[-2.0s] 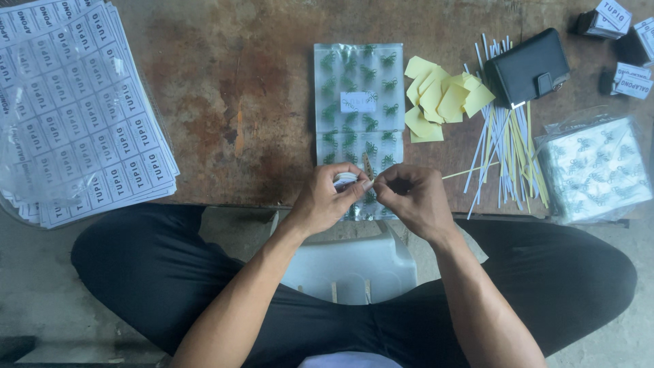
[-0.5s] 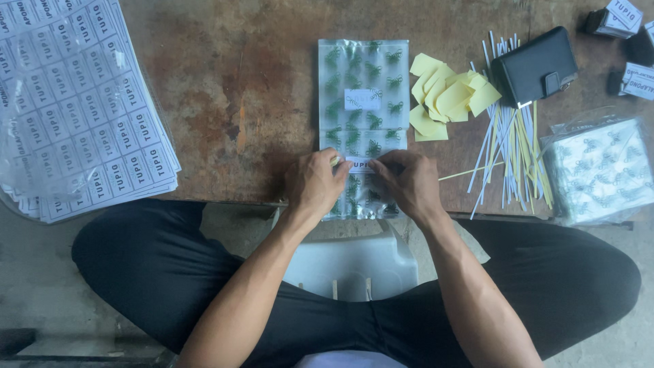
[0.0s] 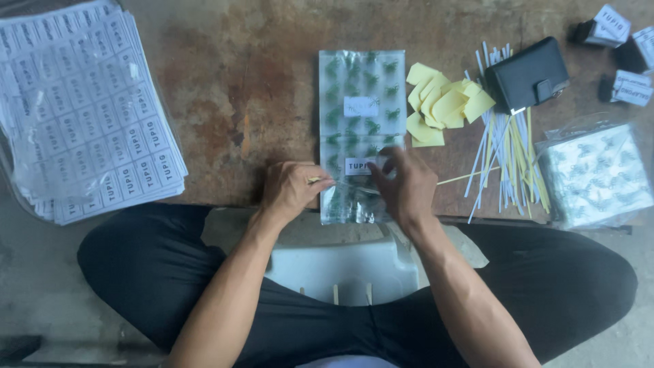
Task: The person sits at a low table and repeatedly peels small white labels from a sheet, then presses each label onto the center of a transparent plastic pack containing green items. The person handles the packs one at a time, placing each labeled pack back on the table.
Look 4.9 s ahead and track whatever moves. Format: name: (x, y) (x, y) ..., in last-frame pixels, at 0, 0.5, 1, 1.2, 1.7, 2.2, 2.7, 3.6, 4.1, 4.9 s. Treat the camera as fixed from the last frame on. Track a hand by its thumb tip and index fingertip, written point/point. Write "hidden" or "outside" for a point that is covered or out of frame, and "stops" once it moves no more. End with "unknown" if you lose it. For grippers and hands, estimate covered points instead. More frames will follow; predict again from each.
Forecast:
small stack of white TUPIG labels: (314, 180) (306, 145) (301, 131) (277, 125) (334, 170) (332, 173) (332, 175) (335, 173) (331, 171) (329, 169)
clear leaf-print plastic bag: (362, 176) (367, 156) (363, 139) (355, 90) stops
white TUPIG label: (362, 166) (361, 155) (355, 148) (351, 111) stops
white TUPIG label: hidden hidden hidden hidden (354, 171) (357, 168) (352, 170) (356, 166) (370, 158) (353, 170)
yellow label backing paper: hidden hidden hidden hidden hidden hidden hidden hidden (400, 151) (430, 108)
left hand: (331, 181)/(327, 176) (329, 146)/(323, 149) (328, 128)/(323, 136) (302, 113)/(305, 108) (359, 173)/(363, 169) (359, 177)/(361, 172) (365, 177)/(363, 176) (362, 172)/(356, 166) (353, 166)/(353, 168) (347, 170)/(337, 172)
right hand: (369, 166)/(383, 155) (356, 198)/(371, 200) (354, 187)/(358, 170) (354, 173)/(361, 140) (368, 177)/(371, 157) (372, 173)/(369, 172) (371, 177)/(369, 176) (378, 179)/(377, 182) (419, 147)/(415, 147) (368, 173)/(374, 170)

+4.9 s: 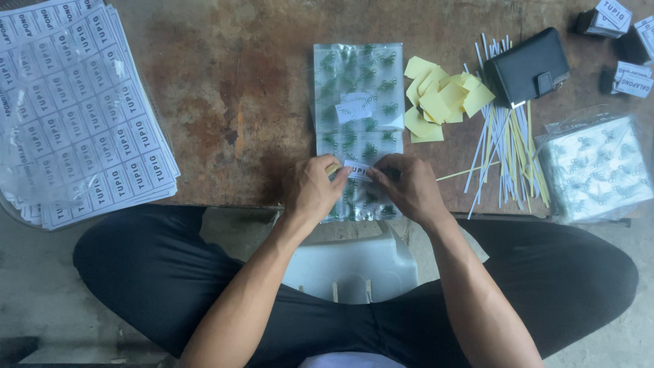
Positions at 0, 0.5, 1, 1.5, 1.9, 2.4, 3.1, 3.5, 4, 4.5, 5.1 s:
small stack of white TUPIG labels: (332, 169) (311, 179) (263, 114) (311, 155) (315, 163) (333, 172) (345, 191) (333, 175) (336, 173) stops
white TUPIG label: (357, 170) (357, 169) (354, 100) stops
white TUPIG label: hidden hidden hidden (338, 154) (340, 160) (354, 161) (364, 181) (354, 163) (360, 162) (375, 165) (367, 179)
left hand: (350, 170)/(340, 172) (335, 189)/(329, 177) (289, 97)/(287, 95) (335, 149)/(343, 143) (340, 157)/(346, 150) (362, 170)/(361, 170) (372, 181)/(366, 183) (365, 171)/(360, 175) (368, 172)/(354, 155) (360, 167)/(361, 170) (365, 176)/(352, 181)
right hand: (371, 172)/(377, 170) (375, 162)/(394, 159) (347, 183)/(349, 150) (363, 171)/(361, 166) (359, 184)/(355, 177) (374, 173)/(373, 166) (381, 176)/(377, 171) (379, 177)/(379, 177) (378, 179)/(378, 182) (416, 159)/(411, 158) (372, 177)/(378, 171)

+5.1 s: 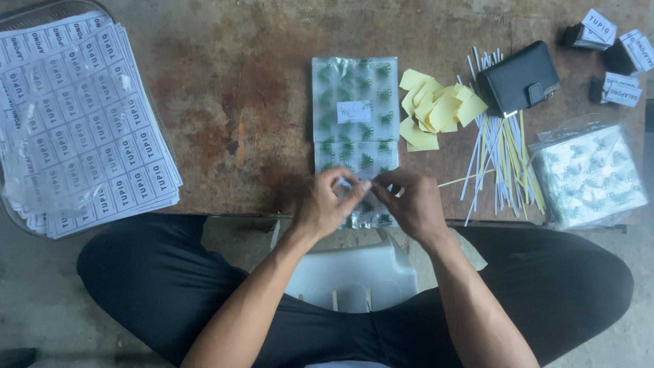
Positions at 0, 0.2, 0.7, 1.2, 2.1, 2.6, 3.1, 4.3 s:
small stack of white TUPIG labels: (339, 184) (330, 178) (297, 155) (263, 131) (321, 176) (332, 185) (345, 198) (324, 173)
clear leaf-print plastic bag: (357, 184) (357, 184) (357, 184) (360, 131) (354, 97) stops
white TUPIG label: (366, 188) (359, 179) (354, 175) (354, 154) (354, 110) stops
white TUPIG label: hidden hidden hidden hidden (337, 179) (350, 178) (363, 188) (359, 159)
left hand: (364, 184)/(352, 189) (351, 176)/(336, 176) (340, 188)/(332, 177) (286, 122)/(289, 120) (341, 173)/(360, 160) (363, 180)/(366, 175) (374, 192)/(377, 178) (344, 164)/(346, 169)
right hand: (371, 185)/(377, 180) (371, 178)/(375, 179) (368, 168)/(384, 167) (337, 209)/(344, 204) (356, 195)/(349, 189) (366, 185)/(363, 181) (378, 186)/(374, 180) (440, 146)/(437, 145)

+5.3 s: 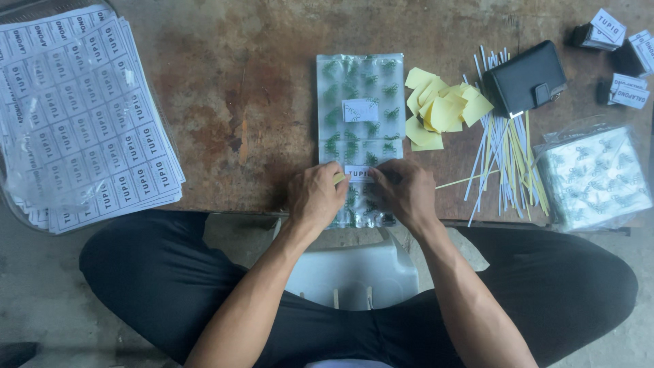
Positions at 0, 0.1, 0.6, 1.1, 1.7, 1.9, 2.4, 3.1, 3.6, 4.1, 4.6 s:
small stack of white TUPIG labels: (338, 178) (337, 176) (321, 183) (290, 155) (325, 180) (331, 185) (344, 197) (341, 190) (342, 190) (328, 180) (332, 182)
clear leaf-print plastic bag: (361, 183) (361, 183) (361, 179) (360, 99) stops
white TUPIG label: (360, 174) (358, 172) (361, 171) (361, 112) stops
white TUPIG label: hidden hidden hidden hidden (342, 183) (348, 183) (361, 189) (357, 186) (367, 170) (351, 162) (362, 183)
left hand: (349, 177)/(341, 176) (349, 177)/(339, 177) (339, 183)/(336, 180) (294, 146)/(307, 129) (349, 171)/(364, 156) (359, 178)/(373, 163) (373, 191)/(371, 184) (373, 191)/(365, 192) (371, 187)/(367, 184) (353, 172)/(350, 177) (356, 183)/(341, 186)
right hand: (371, 172)/(380, 170) (371, 172)/(377, 171) (364, 192)/(374, 197) (368, 174)/(383, 137) (356, 201)/(351, 194) (359, 197)/(355, 193) (373, 190)/(370, 186) (375, 192)/(371, 191) (379, 187)/(381, 192) (436, 151)/(438, 152) (374, 187)/(381, 185)

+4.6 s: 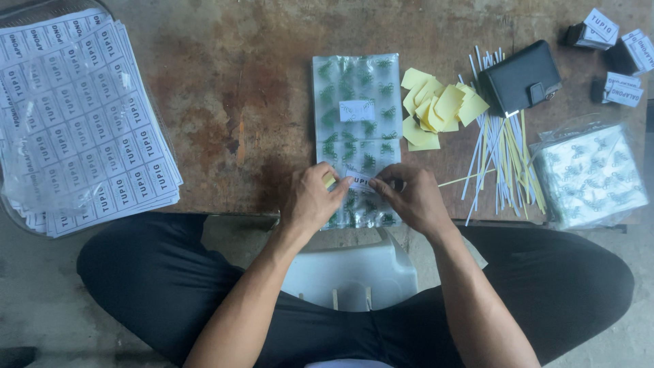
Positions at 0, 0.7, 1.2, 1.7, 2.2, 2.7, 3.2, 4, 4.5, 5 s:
small stack of white TUPIG labels: (329, 180) (308, 190) (268, 152) (309, 175) (335, 185) (336, 190) (340, 193) (338, 191) (337, 188) (335, 186)
white TUPIG label: (359, 181) (356, 174) (354, 110) stops
white TUPIG label: hidden hidden hidden (333, 171) (351, 183) (353, 187) (357, 189) (357, 188) (357, 174) (361, 165)
left hand: (353, 181)/(338, 184) (329, 196)/(326, 187) (277, 132)/(283, 116) (333, 165)/(345, 157) (362, 185)/(362, 182) (363, 192)/(364, 187) (367, 194)/(366, 189) (365, 193)/(362, 189) (363, 181)/(352, 176) (361, 182)/(358, 184)
right hand: (371, 185)/(378, 183) (370, 167)/(384, 160) (362, 170)/(371, 136) (356, 193)/(350, 185) (371, 185)/(369, 183) (372, 192)/(372, 186) (374, 191)/(374, 184) (374, 194)/(372, 190) (374, 189)/(373, 192) (387, 183)/(388, 182)

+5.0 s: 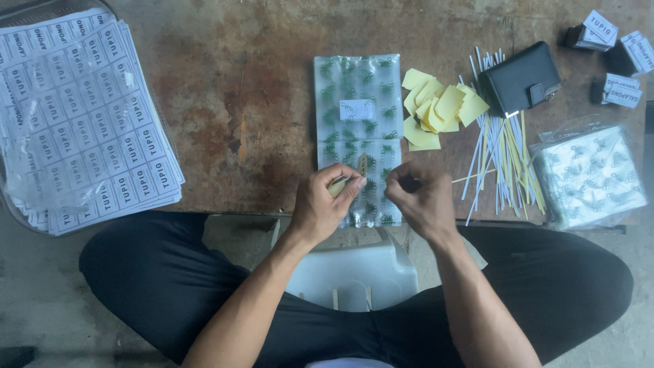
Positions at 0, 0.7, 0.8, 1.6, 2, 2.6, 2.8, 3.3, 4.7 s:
small stack of white TUPIG labels: (336, 186) (335, 184) (329, 179) (333, 182) (335, 178) (308, 182) (273, 152) (309, 174) (346, 196)
clear leaf-print plastic bag: (360, 183) (360, 183) (360, 183) (360, 183) (360, 183) (352, 178) (357, 149) (358, 99) (358, 99)
white TUPIG label: (363, 166) (380, 173) (358, 168) (362, 178) (357, 174) (351, 170) (352, 154) (357, 112) (357, 112)
white TUPIG label: hidden hidden hidden hidden hidden hidden hidden (329, 170) (358, 191)
yellow label backing paper: hidden (413, 156) (469, 120) (455, 113) stops
left hand: (363, 182)/(360, 185) (362, 182)/(359, 186) (357, 177)/(353, 182) (356, 181)/(341, 184) (348, 176)/(338, 175) (327, 177)/(325, 174) (295, 142)/(294, 147) (330, 161)/(342, 152) (366, 196)/(359, 194)
right hand: (388, 184)/(389, 183) (434, 154)/(426, 157) (469, 137)/(463, 136) (376, 182)/(379, 181) (369, 174)/(376, 172) (352, 196)/(361, 196) (336, 196)/(342, 174) (359, 184)/(358, 179) (373, 198)/(376, 188)

